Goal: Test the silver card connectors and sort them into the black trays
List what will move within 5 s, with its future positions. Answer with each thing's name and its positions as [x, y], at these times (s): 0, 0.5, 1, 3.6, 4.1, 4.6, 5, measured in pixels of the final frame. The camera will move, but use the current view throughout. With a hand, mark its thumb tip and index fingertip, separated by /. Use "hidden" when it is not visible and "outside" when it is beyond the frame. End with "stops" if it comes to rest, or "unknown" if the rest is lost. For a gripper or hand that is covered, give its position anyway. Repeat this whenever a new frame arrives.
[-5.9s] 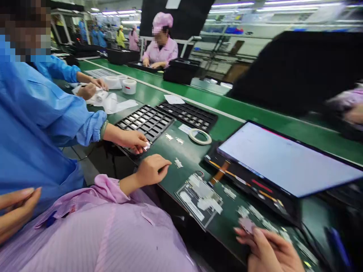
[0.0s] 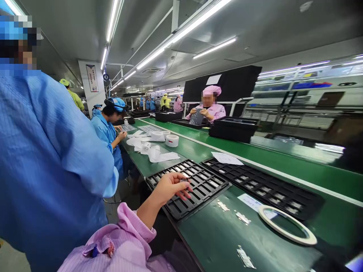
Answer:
left hand: [193, 184]/[189, 182] [169, 169]/[169, 168] [204, 199]/[201, 195] unknown

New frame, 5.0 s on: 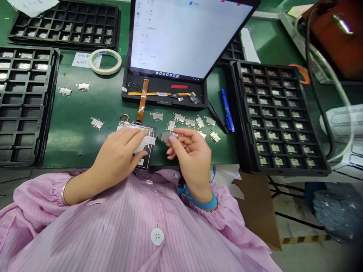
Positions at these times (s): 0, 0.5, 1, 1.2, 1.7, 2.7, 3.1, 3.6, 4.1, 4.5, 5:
silver card connector: [166, 138] [161, 133] [159, 133] [160, 133] [159, 133] [167, 130] [165, 130] [158, 133] stops
left hand: [146, 151]/[149, 134] [148, 144]/[150, 131] [148, 144]/[150, 132] [148, 144]/[150, 132] [148, 144]/[150, 133] [160, 134]/[164, 133] [159, 137]/[167, 130] [150, 146]/[154, 135] [150, 146]/[153, 135] [148, 144]/[152, 138] [149, 145]/[153, 139]
right hand: [168, 139]/[170, 134] [163, 130]/[166, 127] [162, 131]/[165, 129] [163, 131]/[166, 130] [163, 131]/[165, 129] [168, 129]/[168, 125] [163, 131]/[169, 120] [164, 132]/[167, 124] [165, 132]/[165, 128] stops

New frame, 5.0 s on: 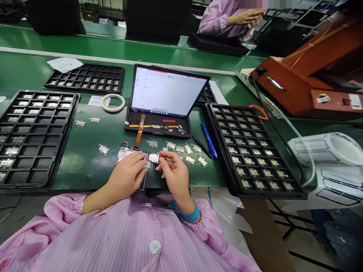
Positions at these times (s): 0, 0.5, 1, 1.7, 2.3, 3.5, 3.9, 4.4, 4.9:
silver card connector: [154, 158] [153, 158] [151, 157] [150, 157] [151, 168] hidden hidden hidden hidden
silver card connector: [104, 149] [104, 149] [104, 149] [104, 149] [104, 149] [105, 155] [107, 158] [139, 179] [141, 180]
small black card tray: hidden hidden hidden hidden [155, 168] [157, 171] [155, 174] [151, 178] [150, 184]
left hand: [146, 168]/[149, 163] [142, 165]/[146, 161] [141, 164]/[145, 162] [140, 163]/[145, 161] [150, 168]/[152, 167] [102, 154]/[103, 151] [106, 158]/[105, 157] [142, 183]/[142, 173] [144, 183]/[147, 172]
right hand: [160, 157]/[159, 154] [160, 167]/[154, 160] [156, 166]/[148, 159] [156, 161]/[148, 155] [154, 169]/[153, 166] [162, 171]/[163, 174] [159, 174]/[160, 174] [154, 176]/[158, 182] [153, 180]/[157, 186]

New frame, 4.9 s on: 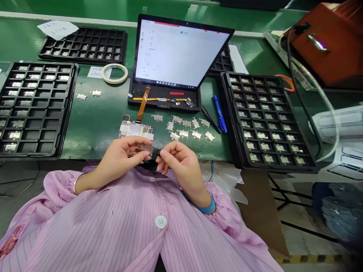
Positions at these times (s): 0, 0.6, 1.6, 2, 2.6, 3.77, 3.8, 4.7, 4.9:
silver card connector: [146, 150] [146, 151] [147, 153] [149, 156] [157, 130] stops
left hand: [150, 153]/[152, 144] [149, 152]/[153, 145] [150, 154]/[153, 147] [152, 157]/[156, 151] [147, 139]/[150, 131] stops
right hand: [159, 149]/[163, 156] [155, 153]/[161, 159] [155, 155]/[163, 161] [152, 156]/[157, 160] [161, 129]/[163, 127] [160, 126]/[161, 126] stops

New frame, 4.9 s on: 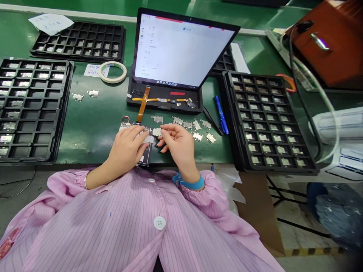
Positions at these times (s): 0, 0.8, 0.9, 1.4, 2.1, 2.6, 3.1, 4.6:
left hand: [146, 142]/[149, 134] [146, 142]/[151, 135] [147, 141]/[151, 134] [156, 134]/[159, 133] [158, 137]/[161, 132] [136, 143]/[139, 135] [133, 144]/[136, 137] [136, 146]/[138, 137]
right hand: [160, 129]/[161, 128] [160, 130]/[160, 128] [162, 129]/[160, 128] [162, 130]/[163, 124] [170, 153]/[168, 140] [163, 156]/[176, 131] [161, 140]/[162, 123] [169, 139]/[162, 134]

